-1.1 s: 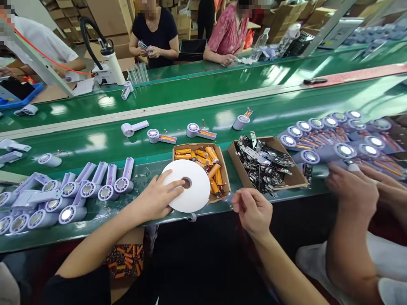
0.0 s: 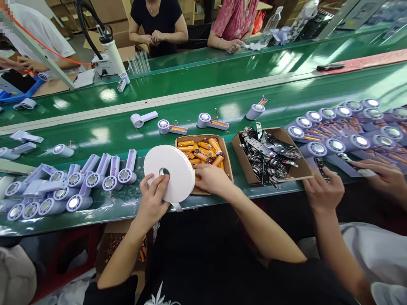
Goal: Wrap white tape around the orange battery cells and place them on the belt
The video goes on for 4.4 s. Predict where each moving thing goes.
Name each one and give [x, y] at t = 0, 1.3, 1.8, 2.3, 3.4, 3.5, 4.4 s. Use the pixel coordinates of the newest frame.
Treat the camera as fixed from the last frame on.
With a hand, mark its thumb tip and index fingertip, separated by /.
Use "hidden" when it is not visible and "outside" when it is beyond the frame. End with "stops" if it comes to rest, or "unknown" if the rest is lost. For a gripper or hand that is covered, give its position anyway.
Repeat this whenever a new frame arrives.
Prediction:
white tape roll: [169, 174] [189, 181] [189, 181] [189, 181] [189, 181] [189, 181] [147, 160]
orange battery cell: [195, 172] [267, 195] hidden hidden [155, 131] [158, 130] [207, 117]
lavender handheld fan housing: [143, 119] [143, 119] [159, 130] [159, 140] [159, 133] [161, 133] [200, 122]
left hand: [163, 193]/[167, 177] [172, 134]/[170, 136] [155, 135]/[157, 128] [153, 146]/[154, 143] [160, 130]/[156, 126] [169, 145]/[167, 134] [159, 182]/[146, 163]
right hand: [193, 178]/[196, 178] [255, 193]/[269, 184] unknown

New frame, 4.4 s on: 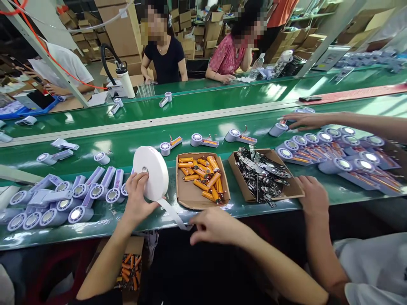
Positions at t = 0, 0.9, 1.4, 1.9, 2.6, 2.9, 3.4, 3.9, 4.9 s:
white tape roll: [150, 173] [164, 181] [166, 185] [172, 188] [171, 184] [161, 186] [170, 189] [172, 186] [184, 179]
orange battery cell: hidden [197, 169] [212, 182] [206, 190] [233, 180] [233, 180] [207, 191] [216, 181] [263, 211]
left hand: [161, 195]/[150, 176] [167, 206]/[160, 185] [165, 208]/[163, 188] [169, 206]/[173, 192] [173, 205]/[172, 189] [167, 205]/[163, 190] [174, 208]/[174, 196] [190, 208]/[178, 188] [142, 168]/[133, 166]
right hand: [189, 230]/[195, 225] [196, 165]/[197, 163] [216, 179]/[216, 165] [206, 188]/[199, 187] [236, 176]/[235, 164] [237, 178]/[238, 167] [210, 192]/[204, 180] [211, 186]/[219, 166] [255, 211]/[266, 199]

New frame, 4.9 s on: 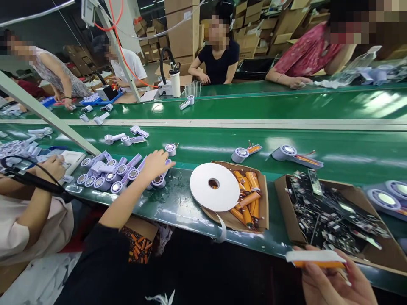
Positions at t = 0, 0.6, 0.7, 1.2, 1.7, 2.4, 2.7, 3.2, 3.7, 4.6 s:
white tape roll: [214, 186] [214, 186] [214, 186] [214, 186] [214, 186] [214, 186] [214, 186] [211, 182] [217, 181] [133, 199]
cardboard box of circuit boards: [337, 219] [337, 219] [337, 219] [337, 219] [337, 219] [337, 219] [337, 219] [344, 205] stops
orange battery cell: [317, 260] [284, 191] [276, 173] [223, 146] [225, 147] [228, 148] [241, 154] stops
lavender handheld fan housing: [161, 175] [210, 144] [214, 149] [218, 149] [217, 146] [225, 146] [228, 146] [238, 152] stops
left hand: [173, 164]/[165, 159] [201, 147]/[206, 148] [208, 149]/[211, 149] [218, 143]/[216, 145] [223, 143]/[218, 143] [228, 141]/[226, 143] [232, 139]/[233, 136] [193, 173]/[193, 164] [203, 204]/[202, 178] [138, 223]/[134, 202]
right hand: [303, 254]/[326, 246] [278, 195]/[296, 183] [269, 174]/[284, 161] [221, 149]/[220, 144] [219, 152]/[221, 151] [229, 153]/[230, 148] [274, 191]/[267, 188] [310, 216]/[291, 201] [259, 221]/[262, 207] unknown

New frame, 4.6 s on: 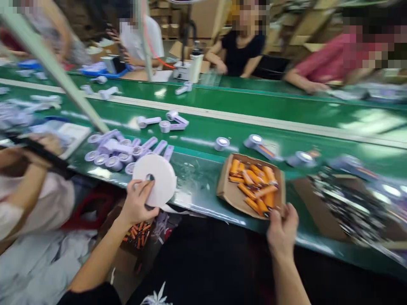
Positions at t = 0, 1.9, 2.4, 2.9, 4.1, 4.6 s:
white tape roll: [154, 180] [180, 175] [187, 163] [208, 171] [220, 182] [219, 182]
orange battery cell: hidden hidden hidden [266, 180] [295, 190] [293, 194]
left hand: [159, 204]/[158, 183] [190, 198]/[181, 173] [193, 188]/[186, 165] [204, 194]/[202, 172] [203, 197]/[215, 185] [199, 197]/[213, 187]

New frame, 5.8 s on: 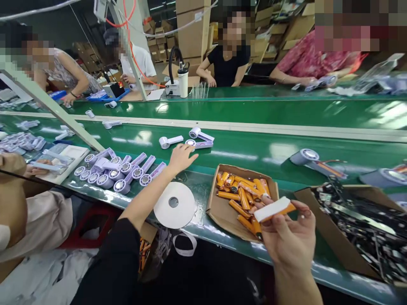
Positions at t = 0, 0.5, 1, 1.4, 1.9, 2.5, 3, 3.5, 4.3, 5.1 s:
white tape roll: [174, 204] [174, 204] [174, 204] [177, 204] [166, 184] [188, 190] [188, 190] [189, 220] [182, 216] [182, 216]
orange battery cell: [275, 210] [232, 149] [238, 152] [245, 154] stops
orange battery cell: hidden hidden hidden hidden [227, 179] [229, 178] [222, 203] [310, 193] [270, 166] [236, 153]
lavender handheld fan housing: [198, 145] [206, 151] [211, 150] [238, 151] stops
lavender handheld fan housing: [170, 141] [170, 141] [170, 141] [170, 141] [170, 141] [170, 141] [170, 141] [170, 141] [203, 150] [204, 151]
left hand: [196, 156]/[194, 149] [208, 146]/[207, 149] [214, 142]/[211, 145] [171, 224]/[181, 198] [175, 209]/[166, 188] [176, 207]/[185, 192] [176, 204]/[189, 195] [199, 244]/[186, 219] [195, 153]/[198, 156] [207, 146]/[205, 147]
right hand: [269, 209]/[283, 200] [237, 161]/[242, 150] [210, 158]/[210, 154] [255, 213]/[248, 207] [188, 276]/[192, 274] [226, 175]/[226, 167] [221, 203]/[216, 188] [318, 193]/[317, 181] [270, 174]/[282, 165] [204, 156]/[205, 154]

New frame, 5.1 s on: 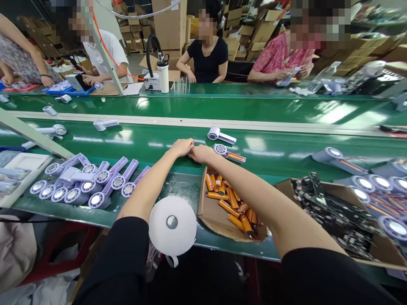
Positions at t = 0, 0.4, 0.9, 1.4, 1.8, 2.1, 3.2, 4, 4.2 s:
white tape roll: [172, 225] [172, 225] [170, 205] [172, 193] [186, 208] [182, 207] [172, 212] stops
orange battery cell: [234, 156] [223, 148] stops
orange battery cell: hidden hidden [237, 186] [239, 187] [257, 218] [234, 234] [276, 211] [241, 204] [222, 186]
lavender handheld fan housing: [189, 152] [215, 147] stops
lavender handheld fan housing: [221, 136] [221, 136] [221, 136] [221, 136] [221, 136] [221, 136] [263, 131] [184, 148] [184, 149]
left hand: [192, 146]/[190, 147] [187, 193]/[188, 183] [167, 225]/[166, 213] [169, 220]/[170, 204] [179, 238]/[188, 218] [175, 234]/[187, 217] [247, 143]/[248, 137] [177, 154]/[177, 152] [178, 153]/[179, 151]
right hand: [190, 156]/[191, 154] [237, 199]/[228, 197] [177, 282]/[181, 291] [243, 184]/[239, 182] [244, 222]/[251, 232] [234, 242]/[238, 225] [260, 217]/[265, 203] [237, 211]/[235, 198] [222, 195]/[224, 180]

